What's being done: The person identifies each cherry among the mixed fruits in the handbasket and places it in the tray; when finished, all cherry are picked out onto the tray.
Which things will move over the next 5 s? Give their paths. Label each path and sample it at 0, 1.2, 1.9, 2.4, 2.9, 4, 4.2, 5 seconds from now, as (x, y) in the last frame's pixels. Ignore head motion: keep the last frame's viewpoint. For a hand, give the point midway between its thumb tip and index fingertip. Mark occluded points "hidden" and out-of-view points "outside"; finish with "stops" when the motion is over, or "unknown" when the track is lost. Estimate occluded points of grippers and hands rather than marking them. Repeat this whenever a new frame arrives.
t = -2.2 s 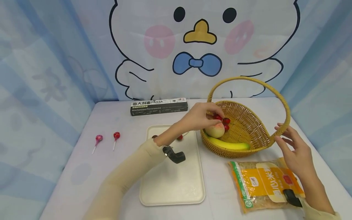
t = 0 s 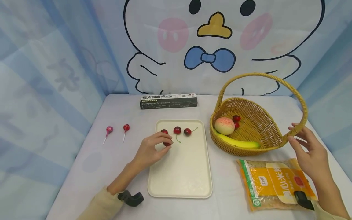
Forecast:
red cherry with stem: (167, 142) (163, 152) hidden hidden hidden (160, 151) stops
left hand: (173, 145) (172, 153) (192, 140) (213, 128) (241, 120) (256, 107) (257, 107) (254, 116)

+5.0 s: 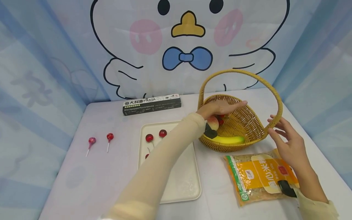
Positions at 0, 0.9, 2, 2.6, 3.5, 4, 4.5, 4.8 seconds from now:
red cherry with stem: (221, 116) (224, 106) (211, 121) (186, 133) (163, 146) (164, 149) (164, 152) (164, 153)
left hand: (236, 111) (231, 112) (216, 124) (191, 135) (169, 148) (170, 150) (170, 153) (171, 155)

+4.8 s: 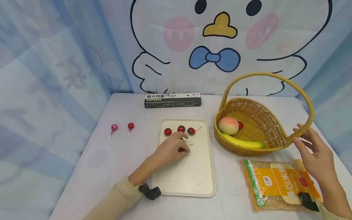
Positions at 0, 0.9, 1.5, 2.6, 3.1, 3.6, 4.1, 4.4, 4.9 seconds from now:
red cherry with stem: (240, 125) (240, 125) (240, 125) (240, 125) (240, 125) (240, 125) (243, 122) (245, 122) (249, 121)
left hand: (189, 152) (206, 141) (235, 132) (263, 108) (266, 112) (260, 121) (256, 119) (251, 124) (252, 123)

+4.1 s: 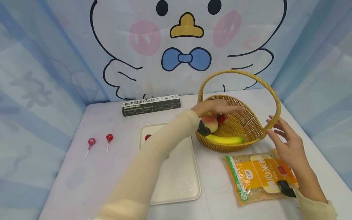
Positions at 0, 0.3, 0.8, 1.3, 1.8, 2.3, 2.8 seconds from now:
red cherry with stem: (221, 119) (223, 119) (226, 117) (220, 122) (202, 130) (184, 137) (179, 145)
left hand: (232, 115) (229, 120) (229, 119) (222, 123) (204, 131) (187, 138) (182, 144)

